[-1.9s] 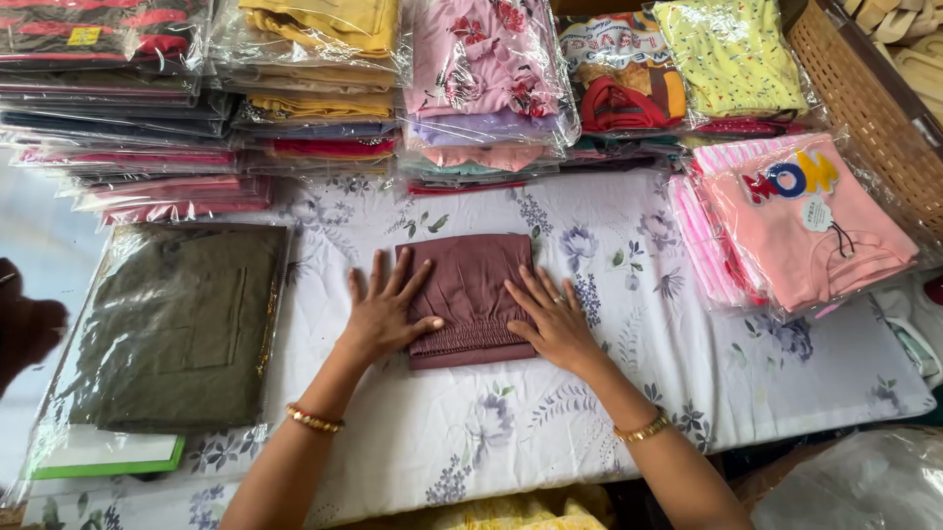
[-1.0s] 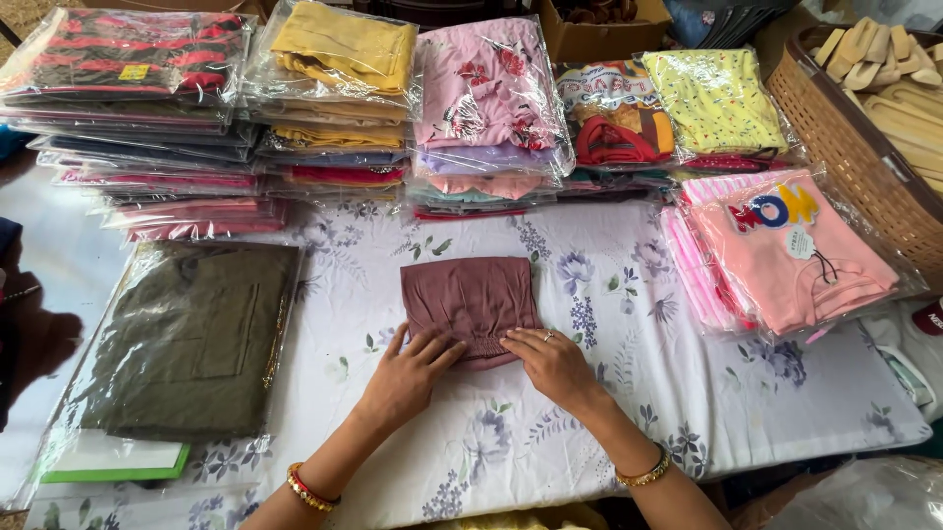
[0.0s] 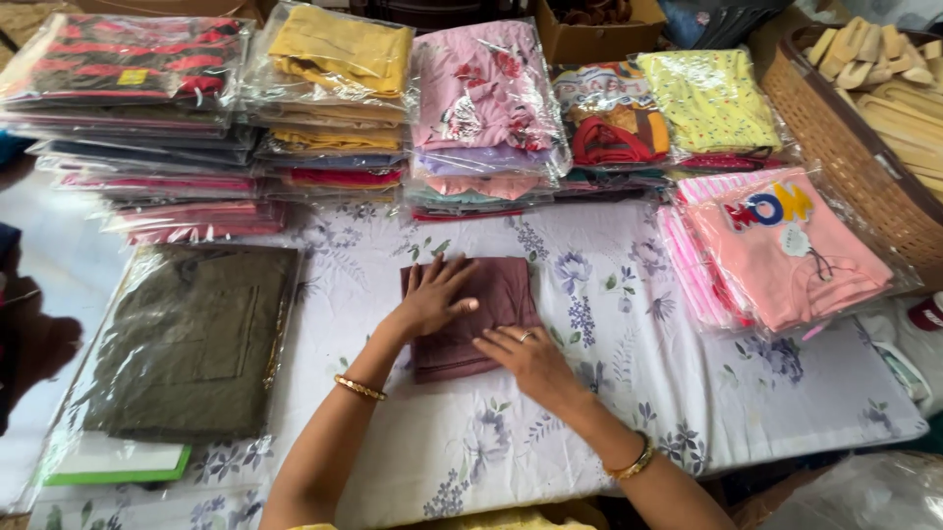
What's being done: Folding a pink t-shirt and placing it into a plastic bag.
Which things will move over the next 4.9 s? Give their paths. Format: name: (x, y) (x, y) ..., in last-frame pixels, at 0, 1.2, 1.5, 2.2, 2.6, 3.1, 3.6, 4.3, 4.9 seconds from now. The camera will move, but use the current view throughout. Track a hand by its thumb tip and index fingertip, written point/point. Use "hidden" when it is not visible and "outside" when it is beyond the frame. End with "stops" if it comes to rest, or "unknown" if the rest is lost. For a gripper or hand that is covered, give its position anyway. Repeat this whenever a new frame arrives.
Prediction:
clear plastic bag: hidden hidden hidden hidden (914, 484) (483, 306) (445, 291) (451, 276) (592, 281)
left hand: (477, 309)/(477, 266) (470, 284)/(468, 242) (486, 309)/(483, 265) (484, 309)/(482, 267) (482, 307)/(479, 264) (412, 263)/(424, 238) (392, 258)/(398, 237) (312, 233)/(309, 215) (474, 375)/(487, 315)
right hand: (515, 359)/(479, 337) (804, 452)/(824, 428) unknown

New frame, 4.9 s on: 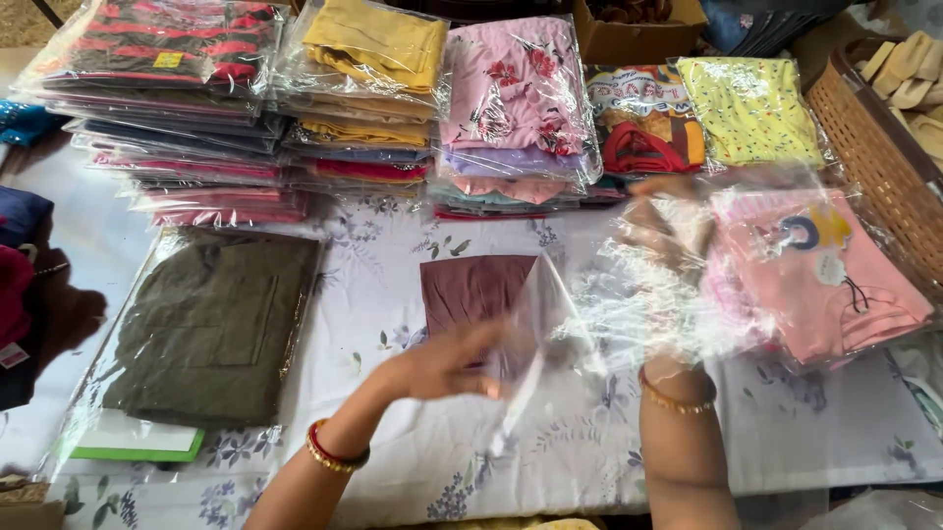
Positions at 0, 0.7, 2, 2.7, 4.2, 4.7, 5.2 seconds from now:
folded maroon shorts: (480, 306) (480, 306) (562, 296) (455, 312) (461, 322) (437, 322) (464, 294)
clear plastic bag: (626, 309) (444, 345) (412, 332) (447, 345) stops
left hand: (494, 394)/(511, 332) (471, 340)/(482, 327) (461, 351)/(455, 282) (458, 431)/(471, 398) (424, 307)/(426, 286) (392, 345)/(378, 296) (460, 325)/(461, 287)
right hand: (634, 203)/(627, 201) (502, 252)/(515, 241) (595, 298)/(596, 275) (488, 379)/(463, 349) (529, 304)/(530, 266) (478, 324)/(512, 266) (463, 336)/(477, 280)

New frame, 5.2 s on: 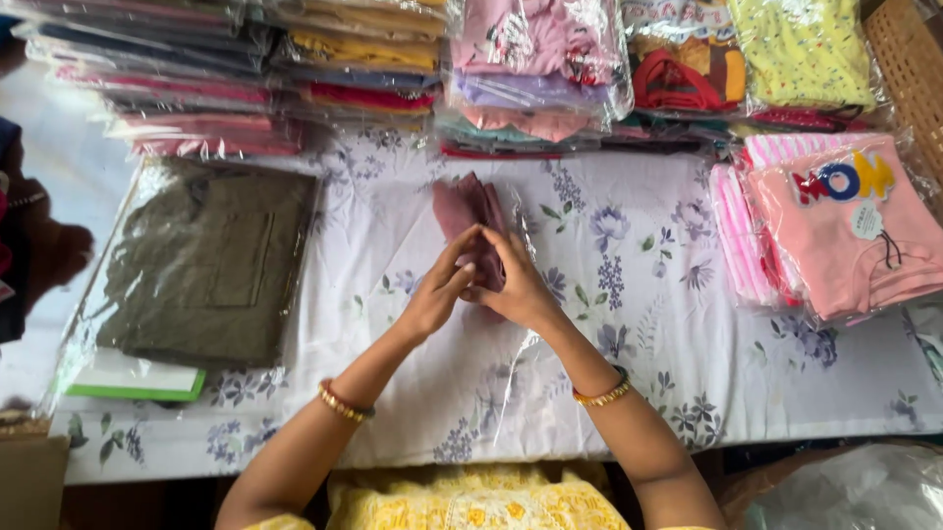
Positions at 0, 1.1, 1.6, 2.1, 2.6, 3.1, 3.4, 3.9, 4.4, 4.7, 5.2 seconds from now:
folded maroon shorts: (474, 236) (567, 277) (604, 286) (590, 300) (604, 328) (527, 323) (536, 324) (514, 299) (531, 298) stops
clear plastic bag: (464, 294) (440, 275) (417, 280) (431, 281) (429, 279) (439, 272) (481, 288) (520, 281) (533, 300) (539, 297) (522, 294)
left hand: (469, 269)/(470, 229) (468, 310)/(471, 297) (471, 288)/(472, 281) (499, 370)/(497, 334) (476, 295)/(481, 308) (468, 265)/(478, 285) (496, 281)/(505, 292) (555, 351)/(567, 342) (555, 373)/(557, 315) (455, 250)/(456, 227) (450, 268)/(437, 222)
right hand: (472, 281)/(488, 222) (599, 324)/(600, 286) (625, 349)/(642, 323) (609, 346)/(621, 314) (629, 390)/(635, 371) (592, 376)/(564, 350) (590, 364)/(564, 338) (560, 368)/(550, 335) (520, 374)/(525, 322) (564, 328)/(567, 286) (497, 308)/(497, 257)

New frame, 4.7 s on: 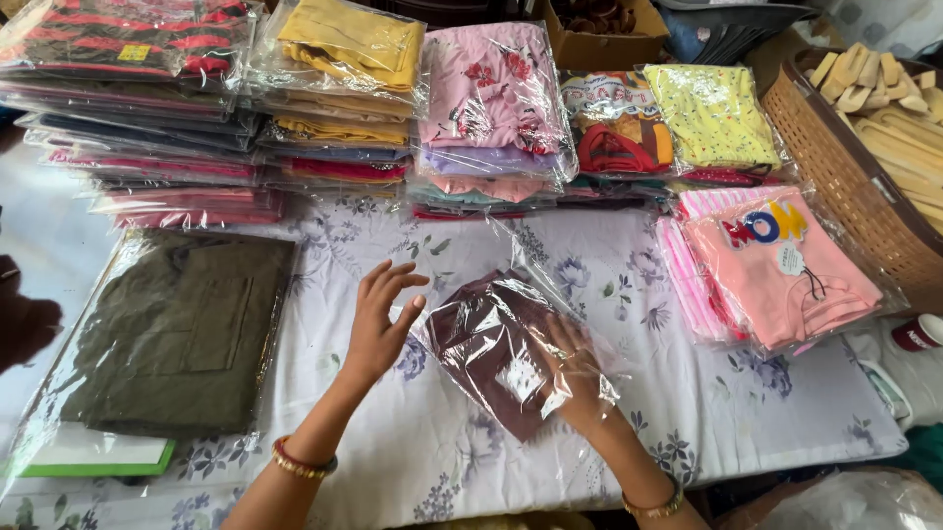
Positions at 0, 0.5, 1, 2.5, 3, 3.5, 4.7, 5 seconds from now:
folded maroon shorts: (501, 350) (496, 348) (475, 311) (462, 295) (461, 297) (462, 301) (478, 308) (473, 302)
clear plastic bag: (501, 339) (490, 340) (493, 331) (485, 317) (484, 321) (487, 327) (498, 333) (492, 327)
left hand: (424, 303)/(424, 283) (421, 324)/(407, 282) (425, 335)/(407, 284) unknown
right hand: (532, 373)/(531, 332) (467, 360)/(465, 311) (429, 321)/(431, 270) (429, 317)/(426, 268) (432, 311)/(432, 262) (439, 307)/(444, 265) (629, 352)/(635, 325) (594, 343)/(581, 324)

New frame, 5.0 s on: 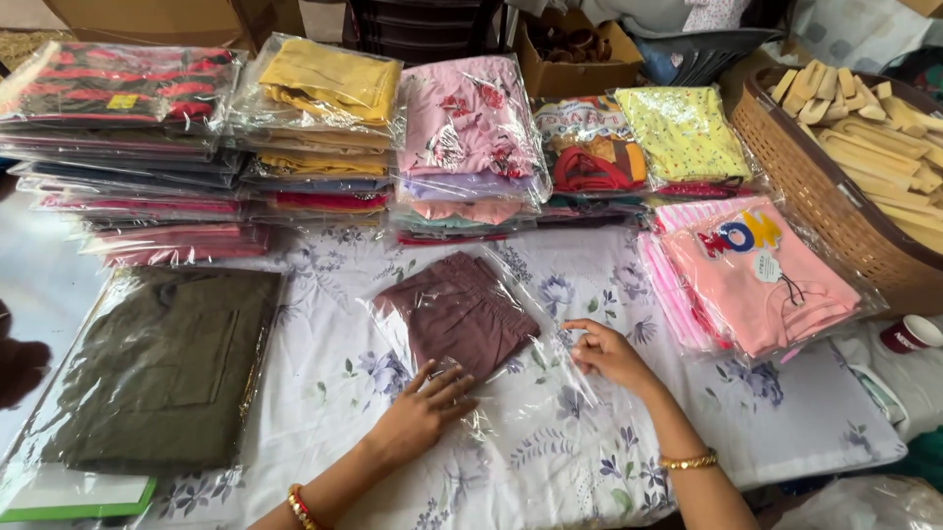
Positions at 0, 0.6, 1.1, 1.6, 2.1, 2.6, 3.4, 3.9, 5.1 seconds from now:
folded maroon shorts: (455, 318) (439, 324) (440, 330) (444, 328) (440, 332) (442, 328) (449, 322) (457, 336) (144, 340)
clear plastic bag: (474, 342) (446, 359) (443, 334) (446, 330) (443, 333) (445, 328) (452, 322) (461, 335) (149, 340)
left hand: (447, 420)/(474, 401) (374, 431)/(384, 419) (368, 377)/(365, 380) (417, 417)/(427, 384) (431, 403)/(431, 347) (389, 409)/(394, 324) (391, 394)/(394, 315) (398, 313)/(384, 293) (79, 337)/(68, 298)
right hand: (577, 353)/(565, 335) (534, 397)/(526, 395) (529, 364)/(535, 379) (519, 359)/(543, 376) (478, 396)/(470, 352) (520, 405)/(493, 331) (534, 312)/(531, 312) (525, 294)/(530, 281) (230, 341)/(226, 312)

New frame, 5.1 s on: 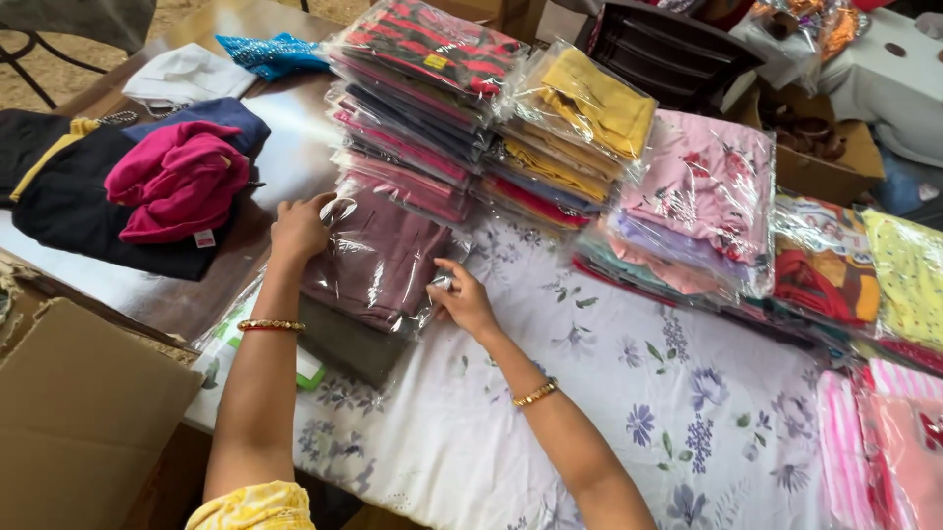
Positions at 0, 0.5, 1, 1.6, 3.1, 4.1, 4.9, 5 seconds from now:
folded maroon shorts: (377, 258) (410, 271) stops
clear plastic bag: (379, 259) (411, 272) stops
bright pink t-shirt: (180, 180) (179, 187) (482, 141) (723, 382) (684, 515) (678, 465) (781, 486) (730, 474)
left hand: (325, 228)/(331, 194) (245, 236)/(228, 216) (485, 270)/(506, 211) (621, 314)/(649, 299) (580, 447)/(608, 390) (556, 247)/(554, 242) (541, 224)/(555, 213) (540, 232)/(563, 217)
right hand: (433, 290)/(437, 262) (535, 364)/(534, 333) (570, 358)/(591, 314) (787, 454)/(799, 425) (777, 472)/(784, 452) (834, 451)/(833, 445) outside outside/(941, 446)

